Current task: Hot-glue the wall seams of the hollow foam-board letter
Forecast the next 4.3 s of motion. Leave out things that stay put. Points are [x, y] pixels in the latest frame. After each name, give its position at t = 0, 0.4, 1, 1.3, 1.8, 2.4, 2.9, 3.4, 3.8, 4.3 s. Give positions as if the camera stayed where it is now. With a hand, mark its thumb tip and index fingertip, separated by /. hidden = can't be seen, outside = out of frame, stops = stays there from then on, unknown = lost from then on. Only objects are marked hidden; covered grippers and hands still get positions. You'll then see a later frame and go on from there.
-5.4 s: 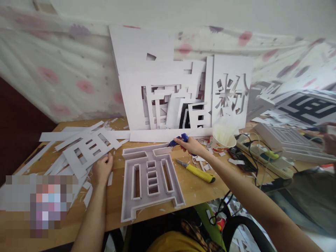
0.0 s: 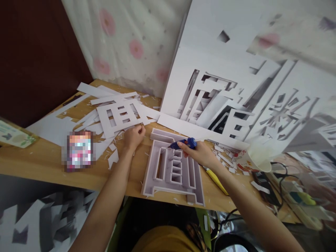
blue hot glue gun: [184, 144] [181, 144] [183, 145] [184, 146] [184, 152] [184, 154] [184, 163] [184, 172] [183, 171] [176, 169]
right hand: [177, 142]/[186, 155] [175, 141]/[185, 156] [177, 143]/[187, 156] [178, 144]/[187, 157] [177, 150]/[181, 160] [177, 153]/[188, 165] [178, 163]/[185, 173] [177, 173]/[181, 180] [176, 174]/[186, 183] [167, 174]/[177, 182]

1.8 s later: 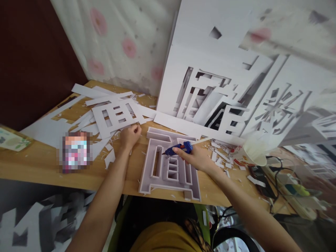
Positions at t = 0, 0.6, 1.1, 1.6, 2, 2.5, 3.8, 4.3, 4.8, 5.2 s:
blue hot glue gun: [180, 149] [179, 151] [179, 159] [180, 168] [178, 168] [171, 166] [172, 149] [171, 152] [172, 146] [172, 140]
right hand: [172, 147]/[177, 157] [173, 150]/[183, 162] [173, 160]/[181, 169] [172, 170]/[177, 177] [171, 171]/[181, 179] [161, 171]/[172, 179] [164, 150]/[175, 159] [163, 154]/[176, 163] [163, 147]/[172, 155] [163, 142]/[169, 149]

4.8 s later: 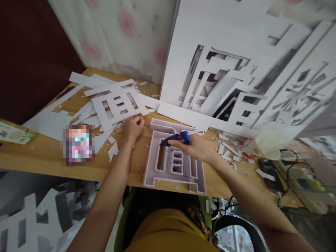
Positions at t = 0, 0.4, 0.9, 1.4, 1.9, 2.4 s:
blue hot glue gun: [177, 139] [177, 134] [187, 132] [193, 137] [191, 138] [190, 137]
left hand: [140, 118]/[140, 126] [140, 119]/[139, 126] [105, 127]/[99, 116] unknown
right hand: [168, 141]/[176, 149] [167, 136]/[173, 143] [180, 131]/[188, 142] [186, 136]/[191, 148] stops

